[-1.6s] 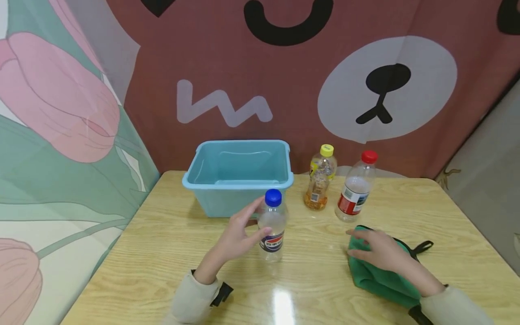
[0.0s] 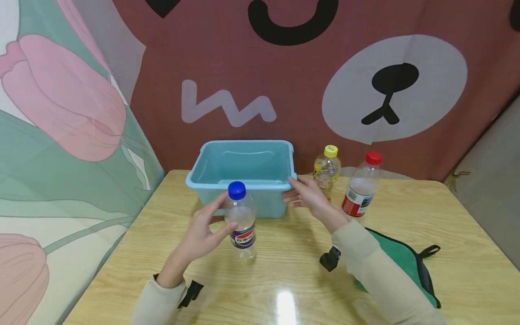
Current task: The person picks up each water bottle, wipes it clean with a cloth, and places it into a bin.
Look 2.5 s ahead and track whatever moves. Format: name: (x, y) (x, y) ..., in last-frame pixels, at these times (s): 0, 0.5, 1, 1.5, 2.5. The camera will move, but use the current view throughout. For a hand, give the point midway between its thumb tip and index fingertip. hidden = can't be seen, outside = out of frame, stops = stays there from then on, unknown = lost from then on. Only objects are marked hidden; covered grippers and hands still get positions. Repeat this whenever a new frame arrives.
Pepsi bottle with blue cap: (241, 222) (237, 197) (236, 168) (243, 140) (268, 134)
left hand: (235, 208) (228, 183) (226, 151) (236, 120) (267, 117)

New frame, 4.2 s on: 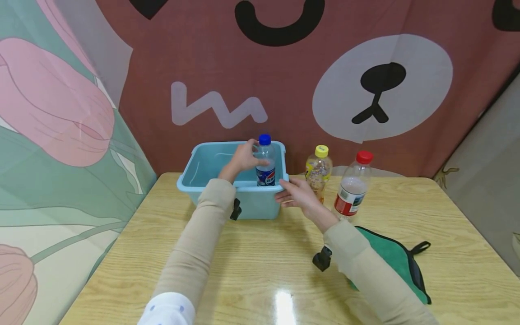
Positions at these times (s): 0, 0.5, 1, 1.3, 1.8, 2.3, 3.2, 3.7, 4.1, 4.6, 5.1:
green cloth with black trim: (389, 259) (389, 259) (389, 259) (389, 259) (389, 259) (389, 259) (389, 259) (385, 272) (384, 271) (388, 268) (392, 264)
left hand: (267, 154) (267, 152) (263, 149) (263, 153) (268, 168) (273, 199) (275, 223) (277, 224) (284, 223) (299, 218) (312, 199)
right hand: (281, 181) (281, 181) (285, 177) (290, 179) (296, 195) (314, 212) (352, 240) (362, 258) (360, 266) (369, 257) (378, 241)

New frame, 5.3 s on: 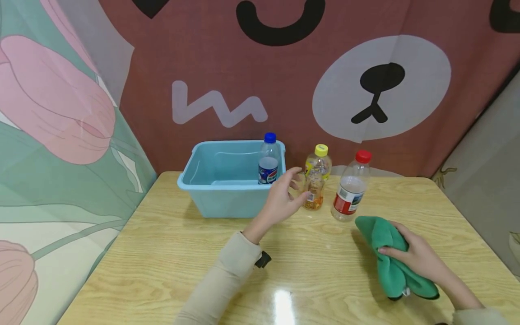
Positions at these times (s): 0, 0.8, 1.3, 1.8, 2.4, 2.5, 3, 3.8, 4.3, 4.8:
tea bottle with yellow cap: (317, 177) (317, 177) (317, 177) (319, 174) (319, 179) (320, 181) (319, 192) (317, 214) (318, 226) (318, 228)
green cloth with black trim: (393, 257) (395, 250) (396, 252) (396, 253) (399, 252) (400, 251) (398, 248) (381, 238) (362, 230) (353, 230)
left hand: (309, 182) (320, 159) (320, 161) (322, 159) (324, 164) (324, 166) (324, 176) (323, 198) (324, 209) (324, 213)
right hand: (385, 235) (395, 227) (395, 229) (396, 230) (399, 230) (401, 229) (400, 228) (386, 223) (368, 216) (352, 214)

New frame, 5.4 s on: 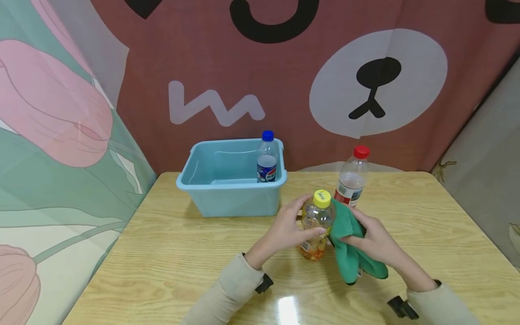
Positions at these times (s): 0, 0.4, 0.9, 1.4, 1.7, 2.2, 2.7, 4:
green cloth with black trim: (352, 243) (352, 250) (348, 253) (344, 256) (342, 260) (351, 252) (358, 241) (352, 243)
right hand: (340, 220) (337, 228) (337, 223) (333, 230) (329, 234) (342, 226) (351, 217) (333, 217)

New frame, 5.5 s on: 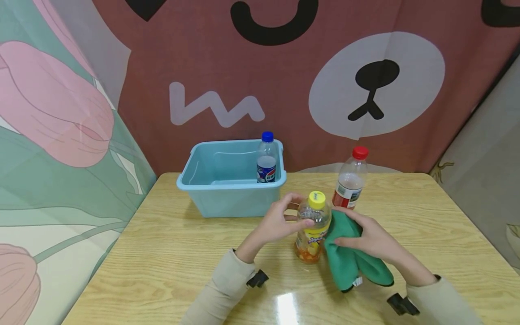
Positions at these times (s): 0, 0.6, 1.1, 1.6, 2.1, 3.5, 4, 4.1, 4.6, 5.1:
green cloth with black trim: (351, 250) (355, 239) (351, 239) (350, 240) (346, 246) (346, 249) (349, 243) (350, 242) (351, 234) (347, 234)
right hand: (334, 223) (338, 212) (333, 212) (332, 214) (329, 217) (332, 222) (333, 219) (334, 217) (334, 210) (329, 208)

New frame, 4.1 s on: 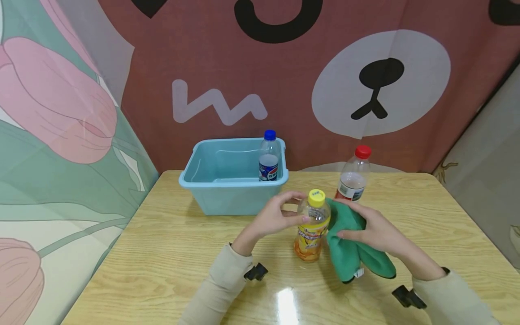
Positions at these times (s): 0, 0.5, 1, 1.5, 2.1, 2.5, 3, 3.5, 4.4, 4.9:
green cloth with black trim: (352, 241) (353, 234) (349, 233) (347, 234) (343, 237) (340, 241) (337, 248) (336, 255) (351, 238) (348, 230)
right hand: (336, 216) (337, 209) (331, 207) (327, 207) (327, 211) (328, 215) (325, 220) (323, 228) (337, 215) (333, 207)

